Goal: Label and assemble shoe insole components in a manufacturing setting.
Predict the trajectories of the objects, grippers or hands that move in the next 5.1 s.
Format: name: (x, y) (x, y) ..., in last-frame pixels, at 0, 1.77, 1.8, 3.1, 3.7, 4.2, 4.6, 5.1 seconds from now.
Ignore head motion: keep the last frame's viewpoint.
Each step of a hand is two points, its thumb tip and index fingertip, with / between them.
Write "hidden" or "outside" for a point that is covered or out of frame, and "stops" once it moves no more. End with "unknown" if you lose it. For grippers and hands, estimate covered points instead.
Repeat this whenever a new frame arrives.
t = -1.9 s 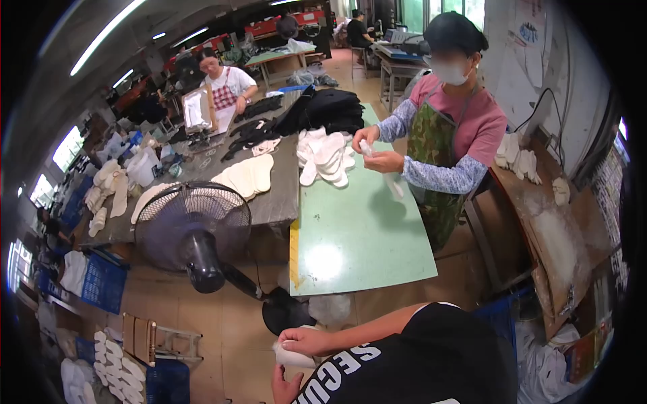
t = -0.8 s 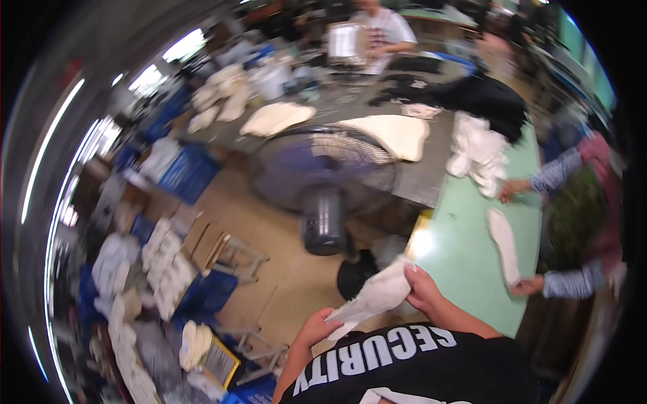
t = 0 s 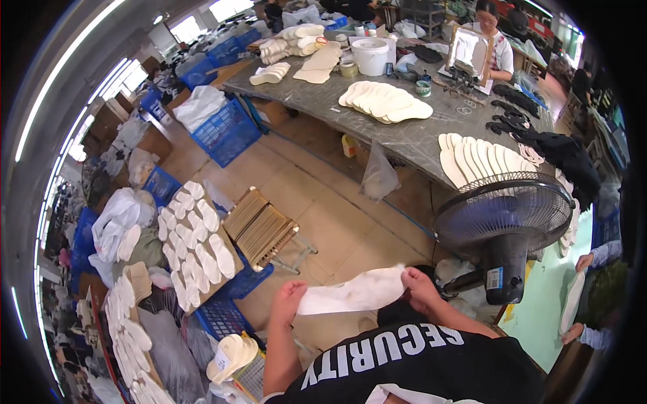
white fleece insole: (354, 293) (306, 101) stops
beige insole template marked 6: hidden hidden hidden (297, 61) (301, 102) (303, 107) (304, 107) (316, 77)
left hand: (305, 286)/(306, 285) (292, 99)/(293, 96) (294, 97)/(295, 94) (295, 70)/(300, 65) (279, 99)/(290, 98) (284, 102)/(287, 103) (285, 104)/(286, 101) (292, 75)/(293, 74)
right hand: (402, 274)/(397, 276) (334, 108)/(336, 106) (333, 107)/(336, 105) (330, 85)/(332, 90) (320, 105)/(323, 107) (325, 109)/(328, 111) (327, 110)/(330, 111) (334, 75)/(338, 75)

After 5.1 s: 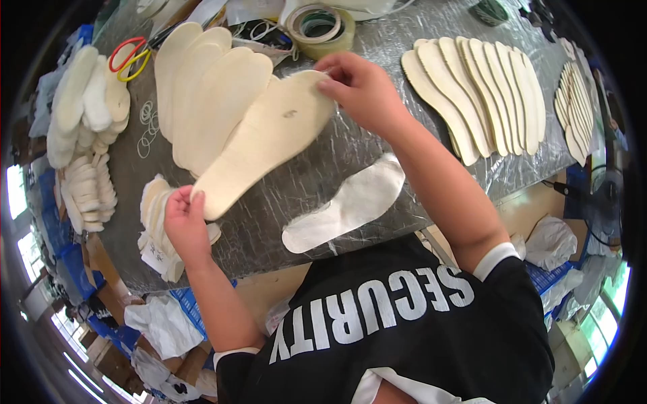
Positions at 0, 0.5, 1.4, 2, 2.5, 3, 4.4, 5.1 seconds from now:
black marker pen: hidden hidden hidden hidden (141, 36) (351, 293) (414, 330) (486, 364)
left hand: (201, 194)/(194, 189) (282, 233)/(275, 222) (300, 232)/(293, 219) (166, 63)/(165, 57) (148, 50)/(146, 50) (311, 267)/(318, 249) (237, 215)/(229, 205) (344, 261)/(348, 246)
right hand: (324, 89)/(325, 75) (392, 169)/(394, 158) (392, 186)/(396, 164) (404, 166)/(406, 155) (415, 228)/(419, 221) (381, 233)/(352, 243) (353, 274)/(357, 262) (431, 285)/(418, 269)

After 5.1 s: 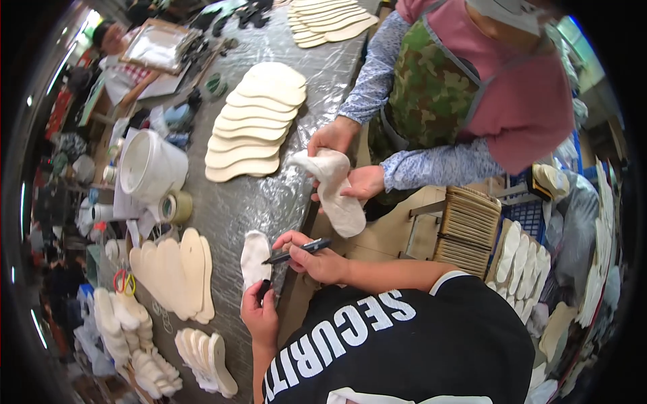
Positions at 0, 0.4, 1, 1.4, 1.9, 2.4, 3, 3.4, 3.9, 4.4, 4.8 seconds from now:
beige insole template marked 6: (192, 271) (192, 271) (192, 271) (192, 271) (192, 271) (194, 263) (194, 262) (184, 265) (178, 300) (227, 269) (245, 265)
black marker pen: (298, 250) (287, 260) (286, 283) (273, 274) (230, 220) stops
off-white fleece insole: (334, 189) (334, 189) (334, 189) (334, 189) (298, 206) (302, 224) (306, 137) stops
left hand: (268, 294)/(261, 284) (267, 291)/(256, 282) (287, 310)/(279, 299) (275, 297)/(269, 288) (235, 233)/(232, 229) (207, 282)/(193, 280) (199, 280)/(195, 279) (197, 286)/(196, 289) (205, 315)/(199, 311) (243, 296)/(238, 292) (252, 293)/(249, 285)
right hand: (287, 253)/(277, 254) (288, 254)/(287, 258) (288, 280)/(294, 284) (275, 270)/(278, 275) (303, 171)/(300, 168) (307, 178)/(295, 173) (273, 251)/(261, 234) (227, 274)/(216, 263) (204, 262)/(205, 262) (249, 269)/(245, 268) (266, 267)/(261, 265)

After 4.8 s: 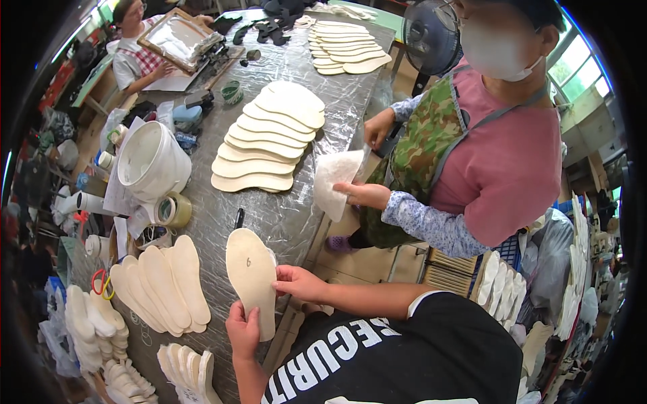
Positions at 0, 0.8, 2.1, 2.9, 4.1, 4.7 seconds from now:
beige insole template marked 6: (254, 281) (277, 243) (270, 264) (324, 211) (318, 202) (320, 208)
left hand: (254, 310)/(250, 303) (275, 277)/(275, 264) (276, 291)/(287, 278) (314, 265)/(314, 256) (308, 257)/(303, 250) (311, 257)/(306, 256)
right hand: (271, 284)/(266, 283) (320, 202)/(317, 195) (331, 194)/(329, 188) (342, 170)/(341, 166) (337, 166)/(342, 164) (342, 161)/(346, 160)

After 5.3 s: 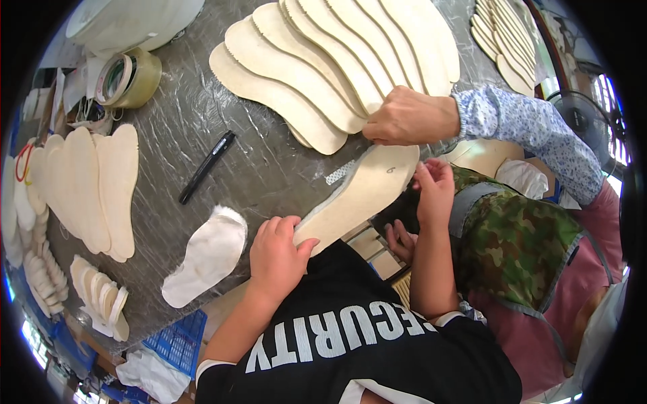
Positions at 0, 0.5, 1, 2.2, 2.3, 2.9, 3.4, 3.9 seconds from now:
beige insole template marked 6: (359, 196) (360, 198) (371, 190) (428, 226) (429, 227) (470, 233) (498, 228) (500, 246)
off-white fleece insole: (344, 187) (347, 191) (357, 183) (436, 205) (437, 206) (476, 204) (517, 214) (515, 225)
left hand: (308, 243)/(294, 222) (327, 269)/(314, 254) (366, 255)/(377, 214) (393, 235)/(396, 211) (394, 237)/(396, 214) (412, 242)/(438, 201) (462, 217)/(488, 194) (469, 222)/(510, 222)
right hand: (419, 164)/(425, 161) (397, 189)/(392, 187) (403, 190)/(392, 185) (422, 202)/(417, 170) (422, 202)/(417, 171) (452, 204)/(467, 183) (495, 210)/(493, 185) (498, 217)/(490, 186)

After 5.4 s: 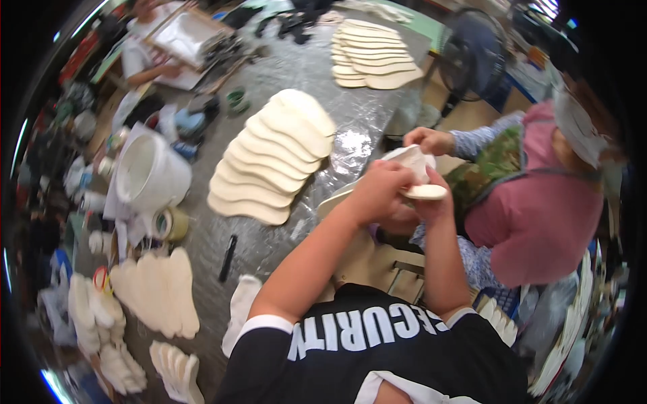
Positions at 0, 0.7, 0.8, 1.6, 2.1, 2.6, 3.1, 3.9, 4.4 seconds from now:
beige insole template marked 6: (379, 195) (221, 280) (223, 283) (199, 286) stops
white handwritten paper label: hidden (161, 395) (161, 395) (173, 387) (164, 397) outside outside (206, 381) (244, 372)
left hand: (410, 195)/(418, 185) (200, 268)/(193, 264) (202, 275)/(196, 272) (185, 387)/(188, 387) (189, 384)/(190, 382) outside (179, 401)/(182, 400) (211, 365)/(214, 368) (239, 353)/(242, 358)
right hand: (435, 166)/(415, 159) (347, 176)/(337, 176) (276, 246)/(263, 237) (212, 293)/(210, 277) (185, 380)/(172, 370) (183, 374)/(172, 363) (175, 382)/(177, 376) (240, 343)/(241, 343) (276, 332)/(276, 332)

